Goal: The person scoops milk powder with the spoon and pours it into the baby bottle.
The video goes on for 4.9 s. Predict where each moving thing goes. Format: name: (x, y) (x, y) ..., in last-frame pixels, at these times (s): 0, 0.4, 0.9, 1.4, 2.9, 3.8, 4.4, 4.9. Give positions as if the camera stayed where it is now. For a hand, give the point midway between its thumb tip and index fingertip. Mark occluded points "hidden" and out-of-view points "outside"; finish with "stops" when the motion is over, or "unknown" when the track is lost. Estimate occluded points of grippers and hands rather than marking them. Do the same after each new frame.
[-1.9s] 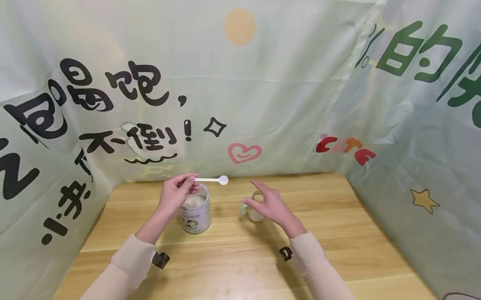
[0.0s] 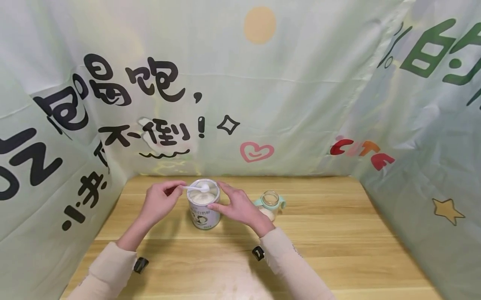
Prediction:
white plastic measuring spoon: (196, 188) (198, 192) (199, 196) (199, 198) (193, 197) (192, 196) (197, 198) (196, 194)
left hand: (187, 187) (190, 190) (193, 194) (194, 195) (191, 190) (190, 190) (196, 197) (186, 187)

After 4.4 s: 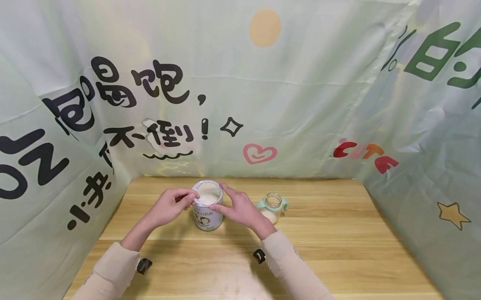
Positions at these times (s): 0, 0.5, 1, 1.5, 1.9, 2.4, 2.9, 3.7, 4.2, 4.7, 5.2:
white plastic measuring spoon: (200, 199) (198, 196) (198, 190) (205, 186) (215, 184) (230, 181) (245, 185) (260, 187) (263, 192) (265, 192) (267, 193)
left hand: (199, 198) (190, 188) (186, 184) (193, 182) (204, 179) (218, 176) (235, 178) (250, 180) (255, 185) (257, 187) (259, 189)

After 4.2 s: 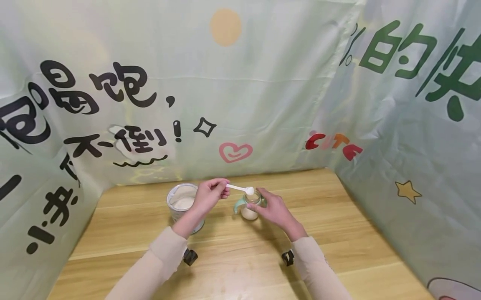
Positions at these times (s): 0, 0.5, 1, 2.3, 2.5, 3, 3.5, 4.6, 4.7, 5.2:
white plastic measuring spoon: (240, 189) (242, 189) (244, 191) (245, 193) (245, 194) (246, 195) (244, 192) (233, 183) (230, 182) (218, 182)
left hand: (232, 183) (234, 185) (237, 187) (239, 193) (239, 195) (238, 197) (237, 191) (223, 182) (220, 181) (207, 180)

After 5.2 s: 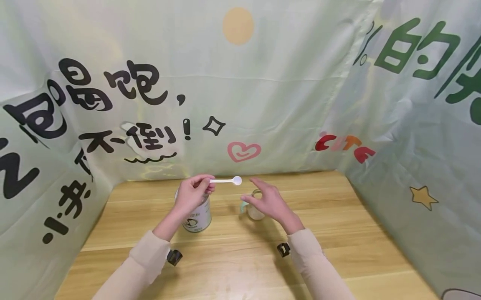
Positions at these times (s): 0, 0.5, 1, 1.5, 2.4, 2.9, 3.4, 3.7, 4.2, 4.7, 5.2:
white plastic measuring spoon: (226, 181) (214, 181) (202, 183) (193, 187) (181, 192) (183, 191) (186, 193) (186, 195) (187, 198) stops
left hand: (215, 179) (202, 180) (190, 183) (180, 187) (169, 191) (173, 191) (177, 191) (180, 193) (183, 194) stops

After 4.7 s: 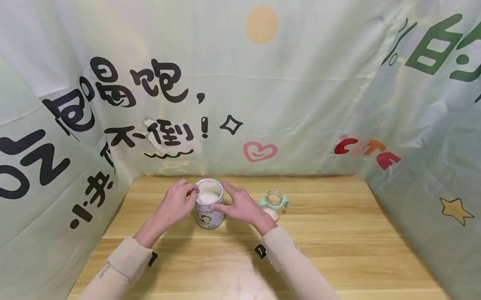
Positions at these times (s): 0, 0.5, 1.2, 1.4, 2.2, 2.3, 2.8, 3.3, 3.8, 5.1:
left hand: (200, 193) (201, 193) (201, 193) (199, 192) (194, 186) (194, 185) (202, 192) (205, 196) (205, 197) (194, 184)

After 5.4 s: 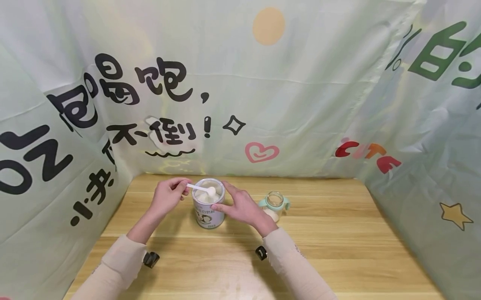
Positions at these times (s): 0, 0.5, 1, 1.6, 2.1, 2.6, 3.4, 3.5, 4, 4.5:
white plastic measuring spoon: (201, 188) (202, 184) (212, 179) (234, 179) (246, 181) (257, 183) (265, 186) (266, 187) (268, 190) (269, 192)
left hand: (192, 182) (191, 178) (201, 174) (223, 174) (236, 175) (248, 176) (257, 180) (257, 181) (261, 185) (263, 190)
right hand: (220, 194) (226, 191) (238, 186) (259, 186) (268, 187) (276, 191) (278, 198) stops

